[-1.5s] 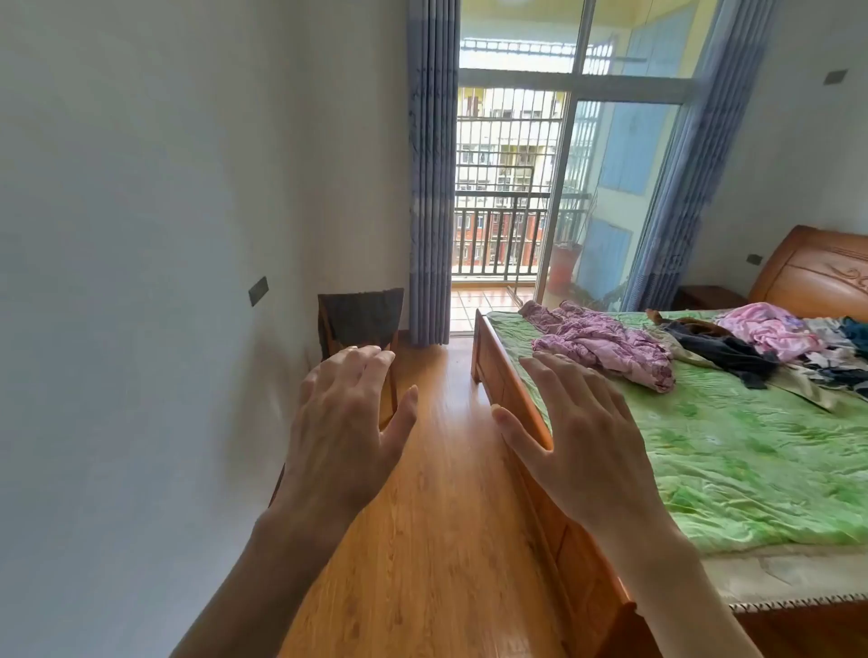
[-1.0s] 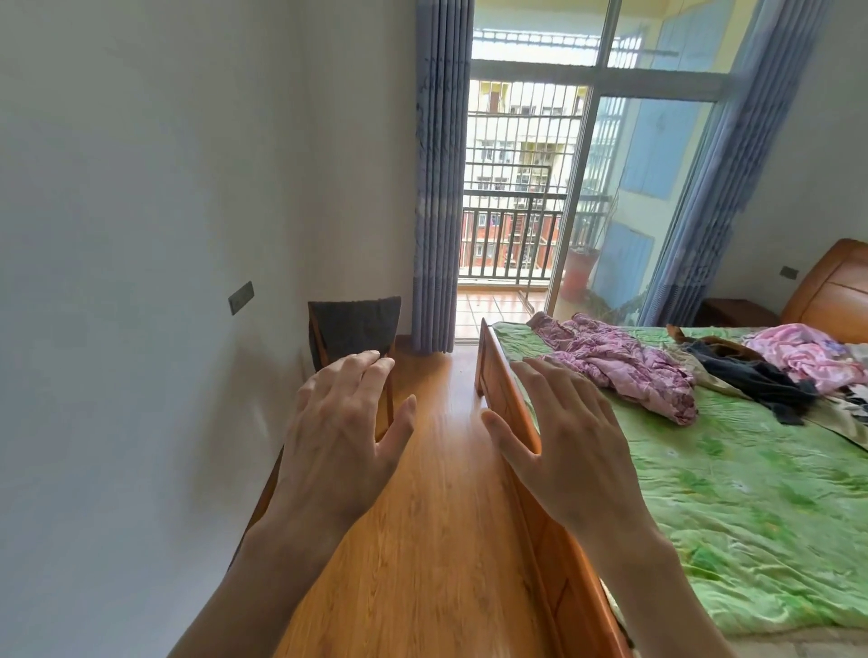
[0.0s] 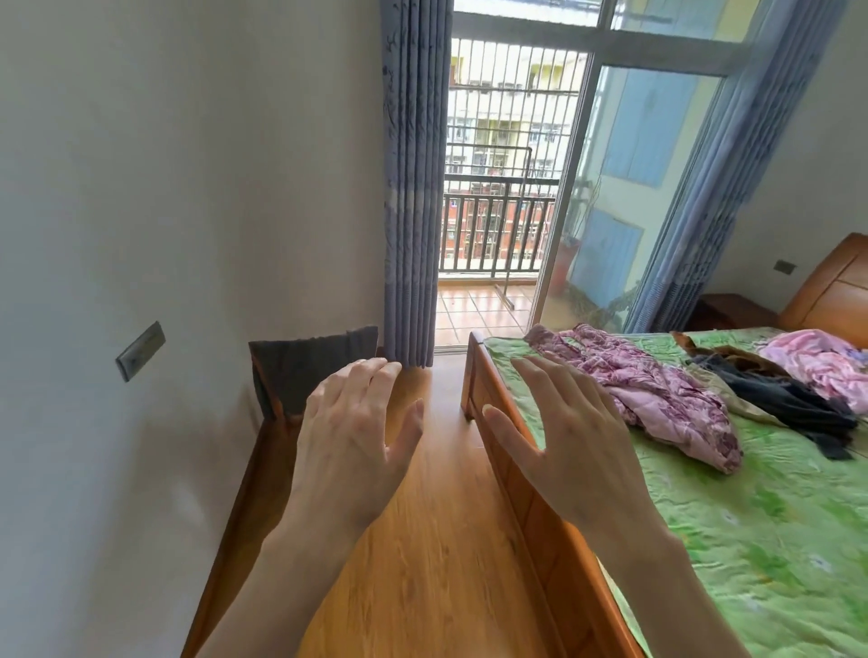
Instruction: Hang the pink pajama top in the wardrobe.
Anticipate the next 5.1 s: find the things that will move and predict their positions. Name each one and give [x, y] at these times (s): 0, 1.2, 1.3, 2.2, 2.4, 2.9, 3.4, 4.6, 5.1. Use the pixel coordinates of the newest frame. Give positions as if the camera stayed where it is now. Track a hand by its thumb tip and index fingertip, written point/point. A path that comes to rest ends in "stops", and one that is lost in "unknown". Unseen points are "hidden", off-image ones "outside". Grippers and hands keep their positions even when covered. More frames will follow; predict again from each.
left hand: [421, 399]/[398, 369] [447, 239]/[435, 234] [445, 237]/[434, 231] [437, 204]/[430, 203] [440, 201]/[434, 201] [456, 184]/[452, 181] [473, 180]/[471, 178] [532, 182]/[536, 181] [574, 187]/[580, 186]
right hand: [492, 410]/[515, 362] [477, 241]/[487, 230] [475, 238]/[485, 227] [460, 208]/[468, 202] [462, 206]/[470, 201] [472, 194]/[479, 189] [487, 185]/[497, 182] [541, 187]/[554, 186] [579, 194]/[592, 195]

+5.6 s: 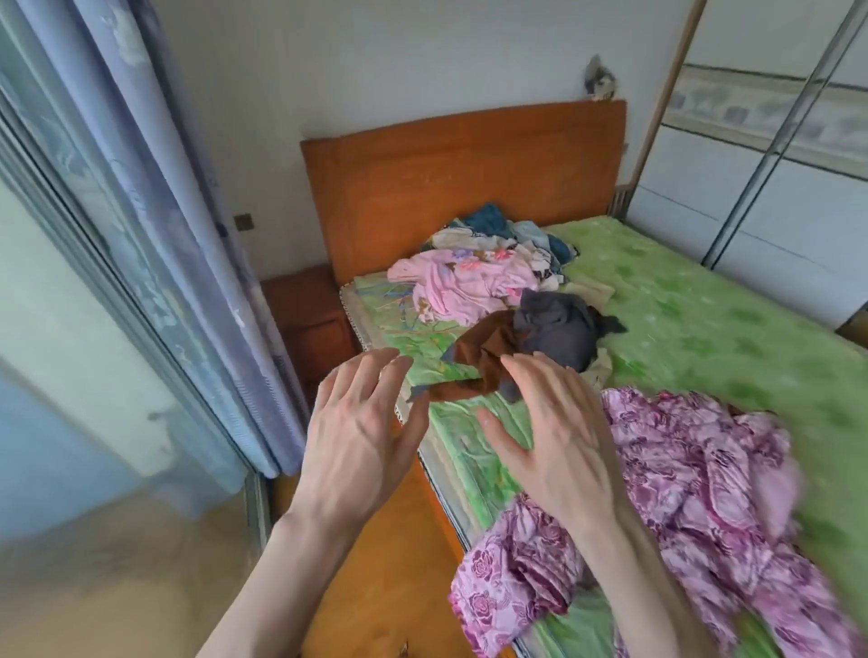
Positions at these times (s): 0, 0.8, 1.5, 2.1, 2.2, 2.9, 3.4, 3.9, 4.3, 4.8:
pink floral pajama top: [705, 468] [705, 468] [705, 468] [705, 468] [705, 468] [730, 443] [730, 431] [705, 419] [758, 348] [733, 303]
left hand: [418, 393]/[403, 365] [635, 367]/[632, 349] [709, 385]/[705, 371] [729, 431]/[720, 432] [729, 437]/[721, 438] [733, 458]/[725, 462] [752, 430]/[766, 434] [711, 360]/[708, 368] [764, 254]/[775, 264] [772, 165]/[786, 175]
right hand: [486, 406]/[509, 360] [723, 416]/[762, 409] [801, 433]/[820, 440] [758, 472]/[774, 472] [754, 478]/[771, 478] [701, 468]/[715, 460] [764, 439]/[748, 409] [750, 405]/[757, 399] [801, 315]/[822, 302] [805, 307]/[796, 306]

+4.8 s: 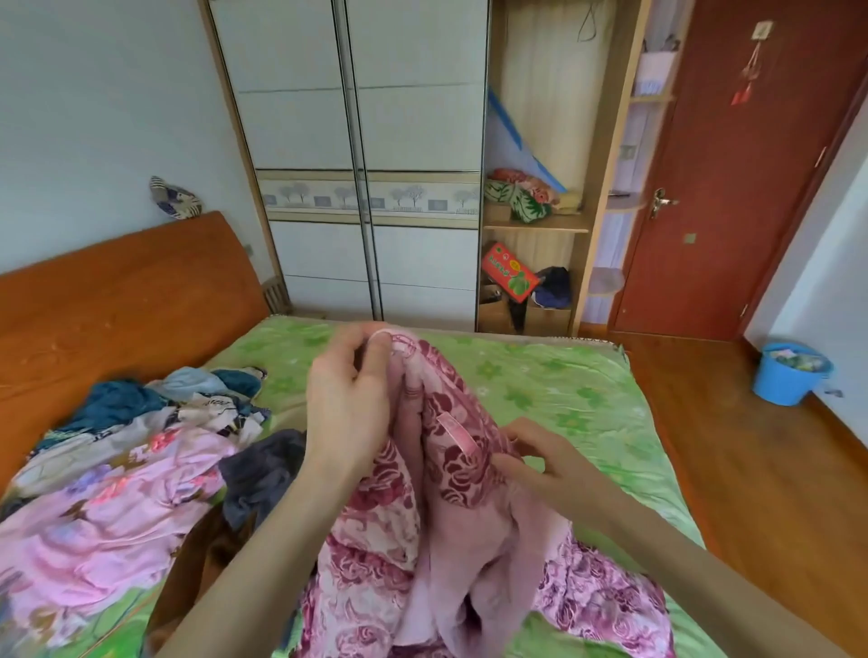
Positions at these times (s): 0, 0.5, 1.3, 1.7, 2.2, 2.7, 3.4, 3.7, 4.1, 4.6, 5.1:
pink floral pajama top: [441, 509] [454, 504] [706, 625] outside outside outside outside outside outside outside outside
left hand: [375, 334]/[395, 338] [383, 409]/[351, 399] [768, 484]/[642, 425] outside outside outside outside outside outside outside outside
right hand: [494, 451]/[486, 448] [540, 360]/[555, 348] outside unknown

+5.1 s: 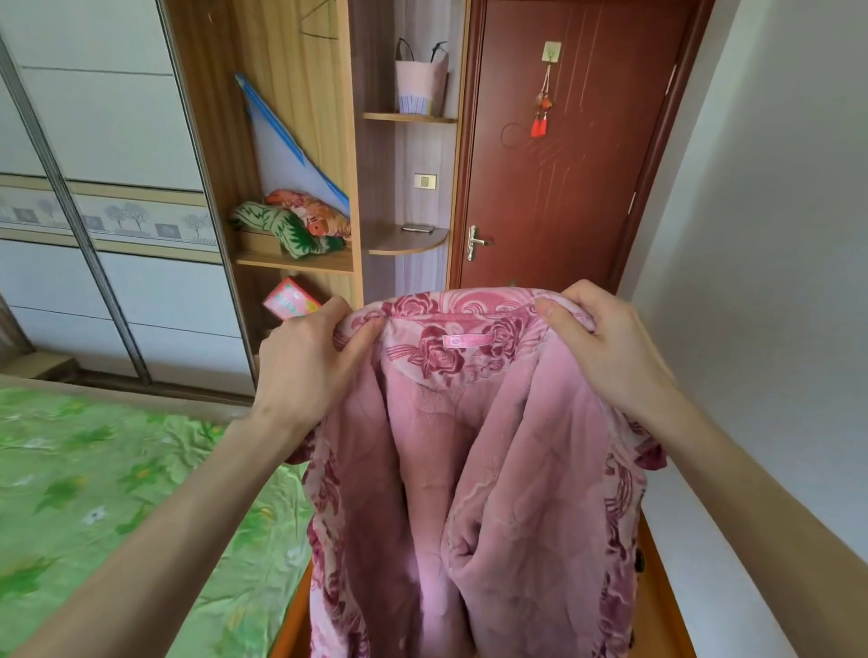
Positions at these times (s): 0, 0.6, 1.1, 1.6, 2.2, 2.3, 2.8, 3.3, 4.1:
pink floral pajama top: [468, 475] [413, 323] [404, 274] [392, 246] [350, 226] [341, 222] [308, 209] [281, 192] [250, 168]
left hand: [382, 320]/[335, 344] [363, 241]/[339, 255] [355, 216]/[337, 227] [341, 212]/[333, 219] [299, 192]/[292, 202] [290, 189]/[285, 199] [256, 179]/[250, 188] [229, 167]/[228, 177] [202, 137]/[199, 147]
right hand: [542, 302]/[560, 330] [463, 229]/[473, 247] [427, 204]/[435, 214] [400, 198]/[411, 206] [350, 178]/[360, 187] [340, 174]/[350, 183] [299, 164]/[310, 170] [271, 151]/[279, 160] [246, 127]/[256, 137]

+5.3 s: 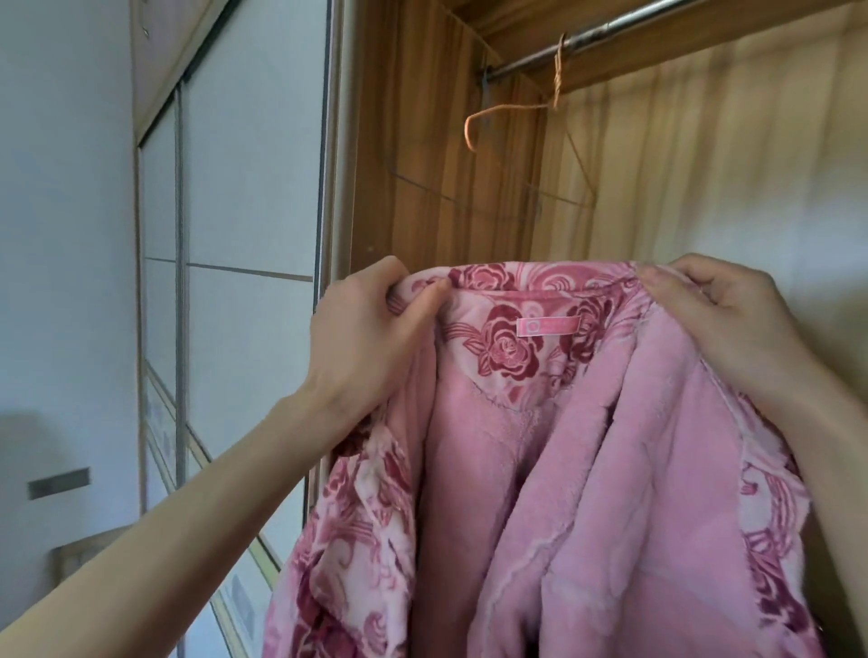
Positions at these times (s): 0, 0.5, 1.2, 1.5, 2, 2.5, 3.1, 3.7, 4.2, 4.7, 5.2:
pink floral pajama top: [549, 468] [585, 416] [491, 377] [467, 368] [461, 363] [461, 369] [462, 409] [462, 444] [424, 468] [446, 477] [451, 514]
orange wire hanger: [545, 140] [545, 140] [545, 140] [520, 159] [518, 153] [536, 142] [583, 176] [656, 381] [651, 459] [579, 425] [571, 460]
left hand: [443, 278]/[399, 316] [498, 241]/[466, 275] [479, 224]/[460, 242] [471, 237]/[449, 252] [472, 240]/[444, 257] [472, 239]/[445, 255] [479, 247]/[452, 266] [471, 275]/[446, 292] [446, 293]/[413, 306] [494, 312]/[463, 324] [486, 376]/[470, 377]
right hand: [646, 261]/[654, 297] [676, 250]/[691, 285] [555, 122]/[555, 146] [482, 127]/[477, 134] [467, 120]/[476, 144] [495, 118]/[483, 120] [568, 174]/[571, 194] [614, 284]/[592, 311] [596, 388]/[592, 420] [500, 354]/[507, 386] [513, 371]/[509, 399]

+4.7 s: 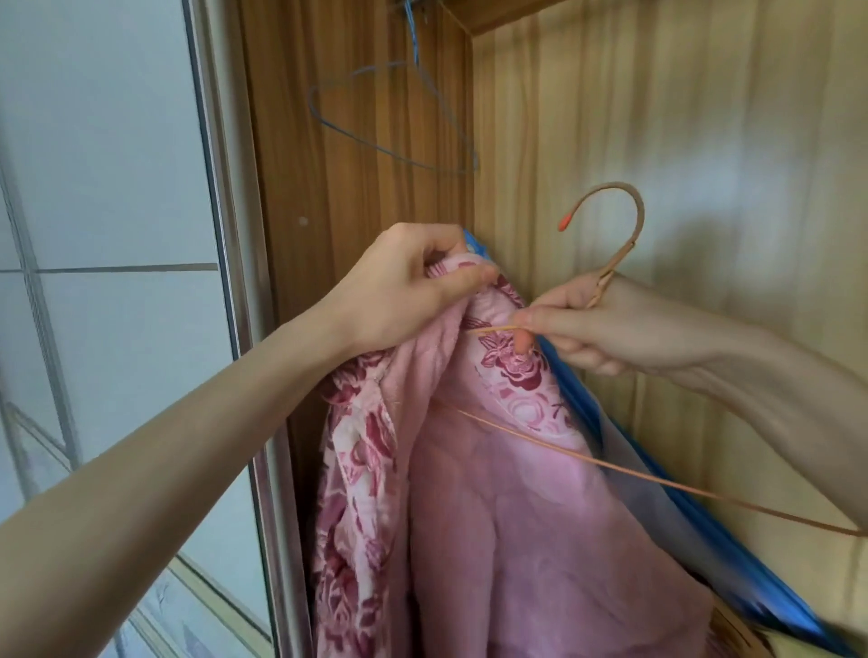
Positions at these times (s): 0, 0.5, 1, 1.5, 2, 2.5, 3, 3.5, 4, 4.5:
pink floral pajama top: [468, 482] [483, 525] [494, 527] [506, 499] [576, 498] [558, 474] [559, 473] [567, 447] [614, 447] [607, 433]
orange wire hanger: [590, 387] [587, 425] [574, 398] [530, 343] [562, 325] [547, 282] [535, 315] [559, 296] [601, 287] [606, 279]
left hand: [491, 273]/[453, 293] [496, 352]/[467, 355] [454, 328]/[433, 333] [421, 312]/[408, 322] [475, 327]/[438, 332] [457, 284]/[422, 280] [446, 307]/[414, 308] [486, 287]/[436, 285] [525, 263]/[479, 262] [511, 254]/[466, 254]
right hand: [508, 322]/[528, 359] [524, 340]/[522, 374] [545, 433]/[524, 382] [581, 371]/[594, 375] [747, 320]/[720, 297] [756, 298]/[753, 310] [806, 296]/[858, 259] [747, 240]/[731, 249] [755, 196]/[729, 188] [774, 201]/[756, 176]

